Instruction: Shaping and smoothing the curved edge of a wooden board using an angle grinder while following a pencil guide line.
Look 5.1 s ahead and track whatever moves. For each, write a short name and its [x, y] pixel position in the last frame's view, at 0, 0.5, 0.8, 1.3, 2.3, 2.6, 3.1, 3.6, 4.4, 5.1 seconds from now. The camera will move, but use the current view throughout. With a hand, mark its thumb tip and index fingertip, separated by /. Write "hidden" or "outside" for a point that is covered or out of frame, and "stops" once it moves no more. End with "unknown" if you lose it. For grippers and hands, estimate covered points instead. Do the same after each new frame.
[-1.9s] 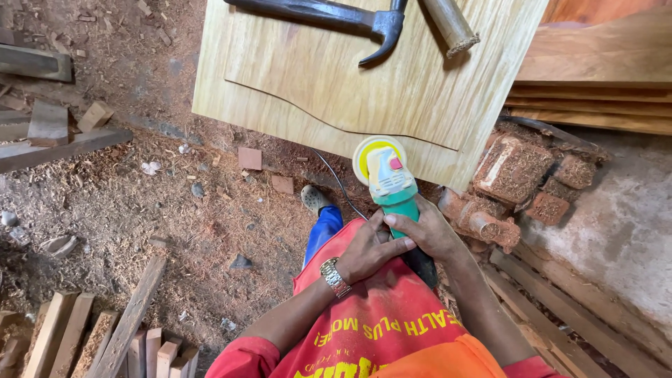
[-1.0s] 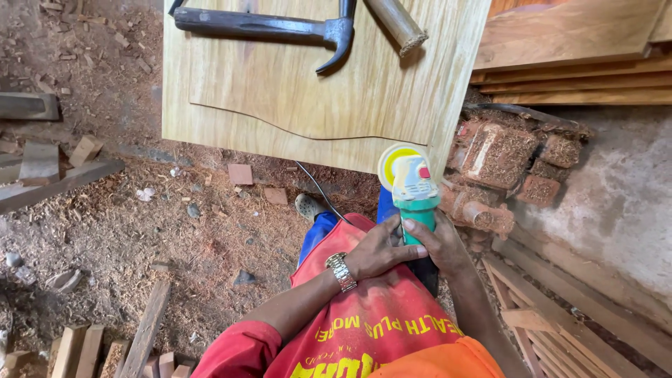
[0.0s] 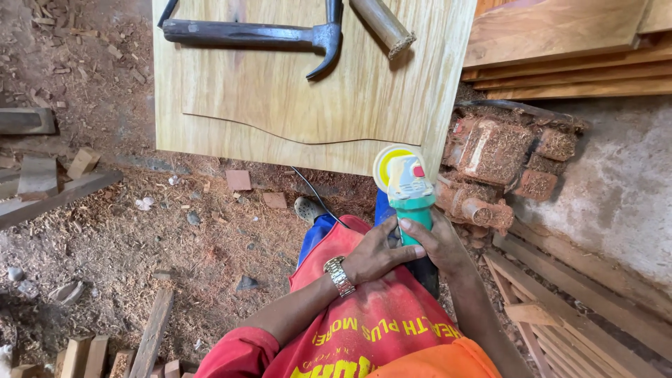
green angle grinder with yellow disc: [413, 203] [385, 198] [371, 196] [339, 195] [351, 198] [375, 202] [411, 211] [438, 216] [397, 204] [426, 204]
left hand: [420, 252]/[420, 223] [395, 245]/[395, 215] [383, 243]/[383, 215] [354, 240]/[354, 210] [362, 242]/[361, 215] [383, 245]/[382, 215] [417, 255]/[414, 220] [439, 263]/[434, 227] [408, 251]/[406, 222] [429, 253]/[429, 223]
right hand: [407, 223]/[402, 206] [381, 218]/[378, 200] [366, 216]/[363, 199] [336, 215]/[336, 199] [343, 219]/[342, 205] [370, 222]/[367, 209] [406, 227]/[402, 213] [431, 231]/[425, 216] [393, 222]/[388, 209] [419, 222]/[414, 209]

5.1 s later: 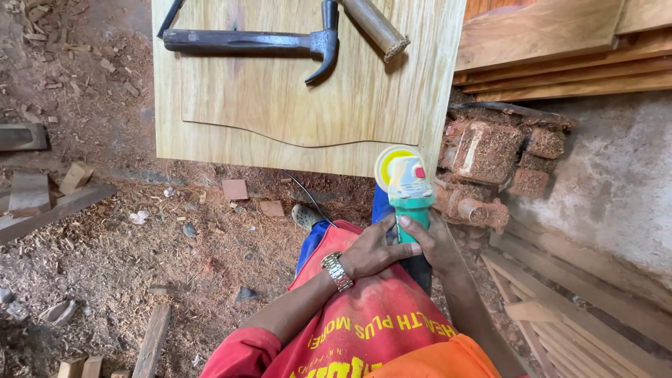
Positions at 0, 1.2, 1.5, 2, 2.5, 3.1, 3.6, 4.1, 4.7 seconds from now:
green angle grinder with yellow disc: [412, 202] [400, 202] [428, 208] [454, 214] [447, 208] [415, 201] [376, 198] [332, 192] [286, 188]
left hand: [416, 249]/[416, 220] [407, 245]/[407, 218] [433, 252]/[431, 225] [456, 260]/[445, 232] [452, 255]/[447, 225] [424, 246]/[422, 219] [387, 240]/[385, 214] [348, 233]/[345, 208] [305, 228]/[305, 202]
right hand: [405, 219]/[401, 207] [393, 218]/[389, 204] [421, 225]/[416, 212] [446, 228]/[440, 218] [440, 223]/[433, 213] [410, 219]/[405, 202] [372, 216]/[369, 203] [329, 210]/[329, 195] [281, 207]/[283, 190]

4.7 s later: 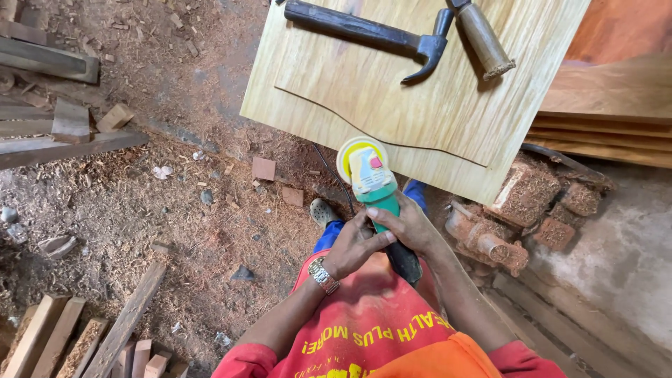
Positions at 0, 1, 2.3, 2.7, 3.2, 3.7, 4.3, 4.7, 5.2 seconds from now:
green angle grinder with yellow disc: [378, 193] [375, 191] [456, 221] [480, 231] [499, 242] [518, 249] [492, 233] [500, 234] [505, 237]
left hand: [391, 237]/[390, 211] [387, 234]/[384, 211] [460, 267]/[460, 239] [481, 278]/[480, 249] [502, 289]/[498, 260] [512, 297]/[505, 266] [495, 281]/[491, 253] [500, 282]/[493, 258] [506, 286]/[501, 256]
right hand: [373, 211]/[371, 193] [370, 209]/[366, 192] [449, 238]/[442, 226] [472, 247]/[466, 233] [487, 255]/[476, 247] [510, 262]/[502, 247] [485, 250]/[475, 235] [493, 250]/[484, 234] [495, 252]/[487, 239]

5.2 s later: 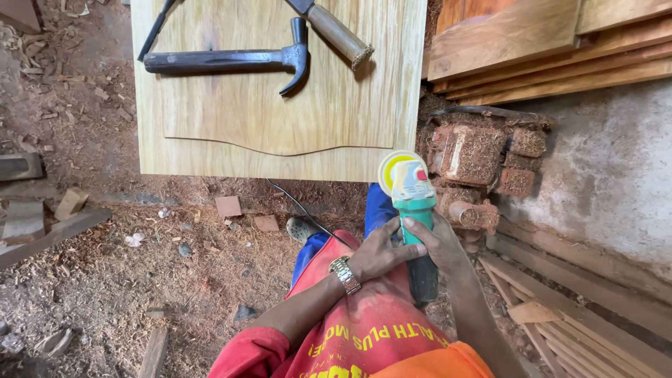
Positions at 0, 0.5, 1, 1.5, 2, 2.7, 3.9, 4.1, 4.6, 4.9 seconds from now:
green angle grinder with yellow disc: [415, 204] [389, 202] [406, 206] [435, 209] [393, 208] [358, 203] [387, 206] [354, 205] [302, 208] [268, 210]
left hand: [422, 251]/[419, 223] [403, 248]/[398, 222] [415, 249]/[407, 228] [439, 254]/[434, 226] [401, 252]/[396, 226] [372, 244]/[367, 220] [394, 251]/[395, 226] [365, 250]/[366, 224] [317, 249]/[318, 221] [285, 251]/[286, 221]
right hand: [410, 221]/[405, 211] [387, 219]/[383, 204] [401, 223]/[395, 212] [429, 224]/[422, 215] [389, 225]/[383, 215] [353, 222]/[349, 207] [383, 222]/[379, 209] [350, 224]/[349, 212] [298, 226]/[300, 209] [262, 230]/[266, 214]

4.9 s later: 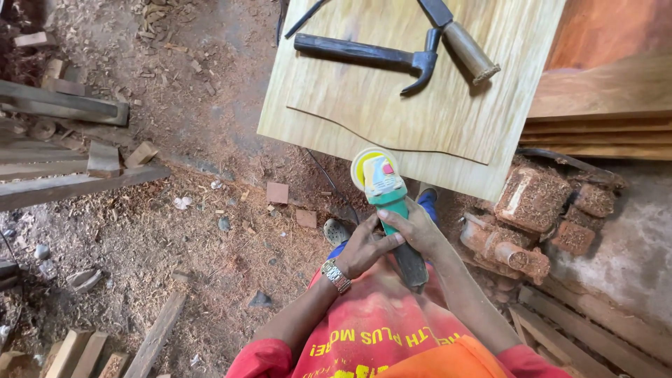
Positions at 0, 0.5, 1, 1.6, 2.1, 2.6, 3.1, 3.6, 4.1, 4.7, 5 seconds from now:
green angle grinder with yellow disc: [390, 196] [330, 183] [278, 165] [285, 165] [306, 167] [328, 176] [353, 185] [371, 194] [393, 200] [431, 208] [454, 214]
left hand: [401, 238]/[400, 212] [347, 219]/[345, 198] [292, 199]/[293, 180] [298, 198]/[299, 180] [320, 202]/[320, 185] [341, 212]/[341, 194] [363, 223]/[361, 203] [382, 233]/[379, 210] [402, 240]/[401, 218] [439, 249]/[437, 225] [461, 255]/[458, 231]
right hand: [384, 212]/[380, 200] [325, 198]/[323, 188] [270, 182]/[272, 169] [278, 180]/[282, 169] [300, 182]/[303, 173] [322, 191]/[323, 180] [345, 199]/[344, 187] [365, 209]/[363, 196] [387, 215]/[384, 203] [424, 221]/[419, 207] [447, 226]/[439, 214]

